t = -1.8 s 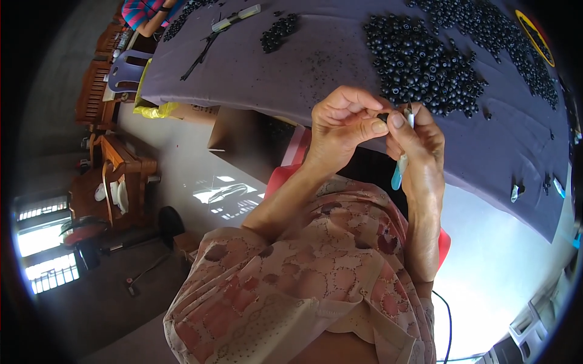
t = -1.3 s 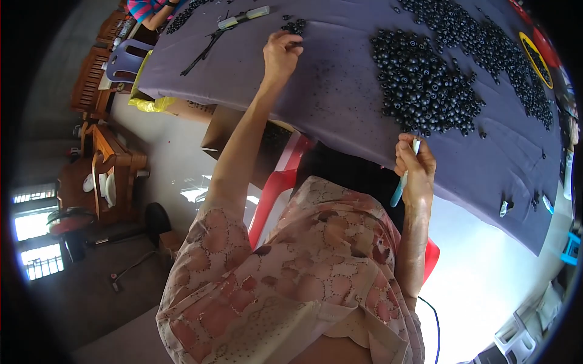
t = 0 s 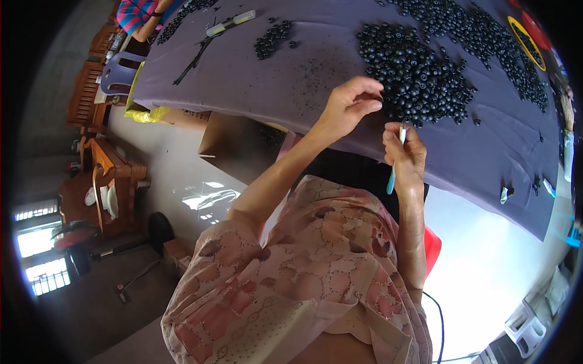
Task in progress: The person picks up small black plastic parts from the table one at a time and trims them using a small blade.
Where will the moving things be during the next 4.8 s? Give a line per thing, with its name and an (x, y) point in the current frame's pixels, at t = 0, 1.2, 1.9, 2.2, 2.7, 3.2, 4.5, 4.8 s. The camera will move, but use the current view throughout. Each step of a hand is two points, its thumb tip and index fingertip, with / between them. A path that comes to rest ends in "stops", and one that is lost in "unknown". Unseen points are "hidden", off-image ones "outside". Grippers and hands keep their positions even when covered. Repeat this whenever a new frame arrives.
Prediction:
small blade with light blue handle: (398, 157) (400, 146) (401, 145) (400, 145) (399, 146) (397, 143) (395, 138) (403, 151)
small black plastic part: (379, 96) (395, 128) (395, 128) (393, 130) (391, 131) (390, 127) (387, 120) (391, 122)
left hand: (381, 107)/(383, 101) (385, 136)/(389, 118) (382, 134)/(388, 117) (381, 131)/(387, 117) (381, 134)/(384, 119) (380, 131)/(382, 115) (376, 124)/(378, 104) (381, 128)/(382, 110)
right hand: (387, 132)/(387, 129) (393, 150)/(398, 131) (394, 148)/(396, 132) (393, 148)/(396, 132) (391, 151)/(395, 133) (390, 149)/(393, 129) (393, 143)/(390, 127) (395, 125)/(393, 122)

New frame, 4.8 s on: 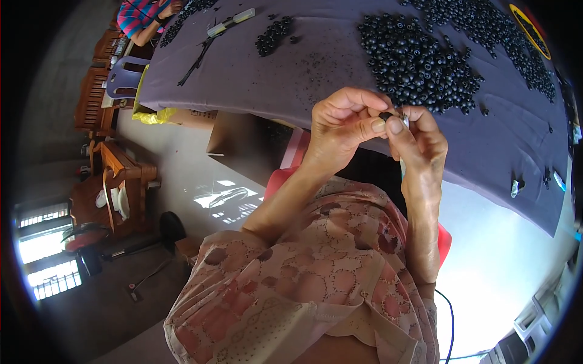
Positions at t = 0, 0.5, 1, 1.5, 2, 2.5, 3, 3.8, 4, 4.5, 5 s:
small blade with light blue handle: (404, 146) (401, 158) (405, 154) (405, 157) (400, 127) (397, 134) (396, 138) (394, 138) (394, 138) (392, 136) (393, 133)
small black plastic part: (385, 116) (325, 51) (297, 29) stops
small black plastic part: hidden hidden hidden hidden (381, 102) (387, 108) (387, 114) stops
left hand: (380, 123)/(379, 104) (317, 66)/(319, 61) (342, 54)/(342, 49) (372, 70)/(377, 63) (366, 95)/(380, 87) (372, 102)/(386, 97) (373, 108)/(384, 100) (373, 109)/(381, 102) stops
right hand: (394, 119)/(392, 116) (393, 128)/(390, 121) (400, 126)/(397, 121) (397, 129)/(395, 126) (402, 127)/(397, 115) (391, 142)/(401, 125) (393, 144)/(400, 128) (391, 144)/(395, 128) (392, 144)/(398, 125) (390, 145)/(397, 121) (392, 140)/(398, 117)

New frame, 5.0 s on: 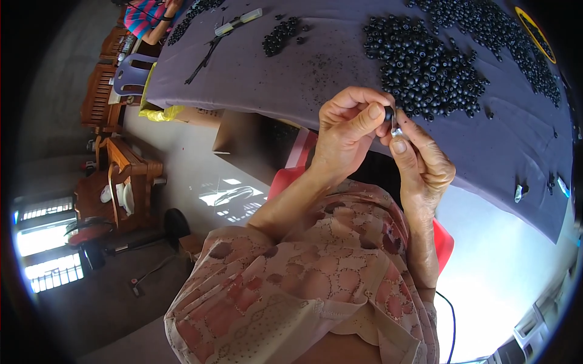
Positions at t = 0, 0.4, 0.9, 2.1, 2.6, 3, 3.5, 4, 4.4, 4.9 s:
small blade with light blue handle: (397, 132) (398, 135) (399, 136) (406, 154) (406, 153) (401, 145) (401, 141) (399, 137) (398, 131) (395, 128)
left hand: (376, 111)/(384, 103) (375, 109)/(385, 103) (375, 110)/(384, 106) (319, 27)/(316, 22) (282, 39)/(284, 32) (279, 31)/(278, 31) outside outside outside (367, 18)/(373, 15)
right hand: (397, 139)/(402, 116) (394, 142)/(401, 117) (395, 142)/(401, 119) (411, 122)/(405, 111) (409, 127)/(404, 116) (404, 125)/(399, 113) (402, 129)/(398, 120) (400, 131)/(396, 124) (397, 129)/(394, 122) (395, 128)/(391, 120)

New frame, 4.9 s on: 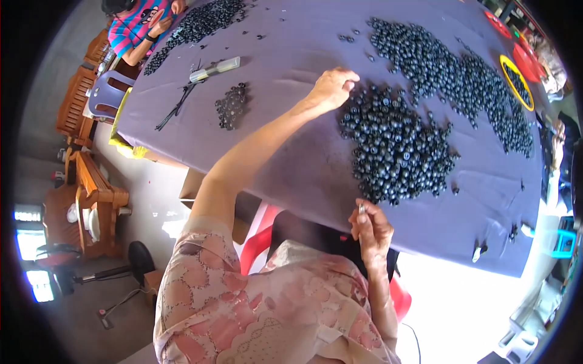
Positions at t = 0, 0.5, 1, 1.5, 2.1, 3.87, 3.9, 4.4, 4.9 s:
small blade with light blue handle: (362, 212) (361, 208) (357, 206) (379, 239) (372, 257) (368, 247) (367, 248) (371, 268) (365, 245)
small black plastic part: hidden hidden hidden (360, 254) (368, 281) (360, 269) (359, 269) (359, 276) (334, 204)
left hand: (348, 83)/(356, 79) (334, 120)/(342, 113) (343, 141)/(344, 129) (353, 224)/(365, 209) (361, 245)/(369, 235) (353, 241)/(360, 219) (353, 241)/(360, 218) (354, 249)/(356, 228) (329, 190)/(331, 179)
right hand: (362, 214)/(359, 202) (361, 211)/(358, 200) (358, 210)/(357, 200) (375, 246)/(378, 229) (368, 262)/(373, 245) (365, 252)/(367, 238) (365, 253)/(367, 238) (368, 245)/(368, 242) (352, 222)/(353, 216)

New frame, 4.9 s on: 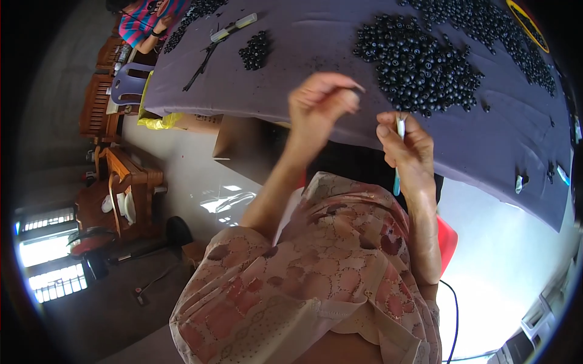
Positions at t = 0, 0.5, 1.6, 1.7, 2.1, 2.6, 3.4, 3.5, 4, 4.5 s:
small blade with light blue handle: (400, 153) (405, 153) (414, 149) (414, 150) (413, 151) (403, 140) (403, 139) (402, 138) (399, 137) (396, 135)
small black plastic part: (356, 93) (268, 34) stops
small black plastic part: hidden hidden (397, 120) (395, 119) (387, 113) (390, 115) (393, 120) (392, 119) stops
left hand: (352, 96)/(352, 83) (340, 54)/(344, 46) (395, 128)/(410, 115) (395, 126)/(407, 109) (376, 104)/(384, 101) (377, 109)/(388, 103) (382, 113)/(392, 110) (382, 113)/(392, 110) (381, 112)/(388, 107) (380, 111)/(387, 107)
right hand: (382, 126)/(382, 122) (396, 124)/(393, 121) (405, 123)/(407, 123) (403, 124)/(405, 125) (414, 135)/(410, 114) (394, 147)/(404, 130) (394, 146)/(405, 130) (395, 145)/(406, 126) (392, 143)/(400, 123) (390, 142)/(396, 123)

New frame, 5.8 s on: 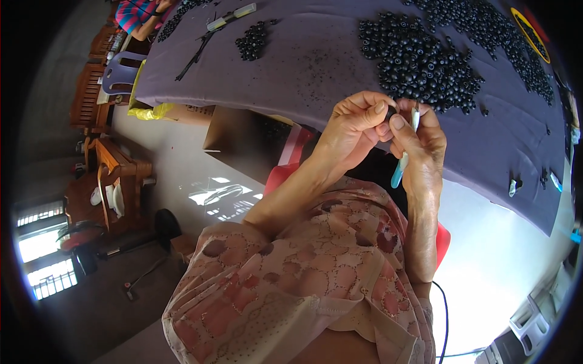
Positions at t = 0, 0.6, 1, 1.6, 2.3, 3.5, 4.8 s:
small blade with light blue handle: (407, 146) (399, 130) (399, 130) (401, 123) (412, 149) (406, 140) (405, 144)
small black plastic part: hidden hidden hidden hidden hidden (394, 88) (398, 129)
left hand: (379, 104)/(390, 104) (379, 101)/(389, 99) (381, 103)/(391, 102) (382, 102)/(390, 100) (273, 34)/(276, 31) (392, 91)/(402, 84) (391, 136)/(393, 122)
right hand: (398, 117)/(400, 105) (395, 135)/(402, 117) (394, 136)/(402, 119) (399, 126)/(402, 111) (413, 119)/(408, 111) (408, 119)/(405, 111) (399, 150)/(407, 131)

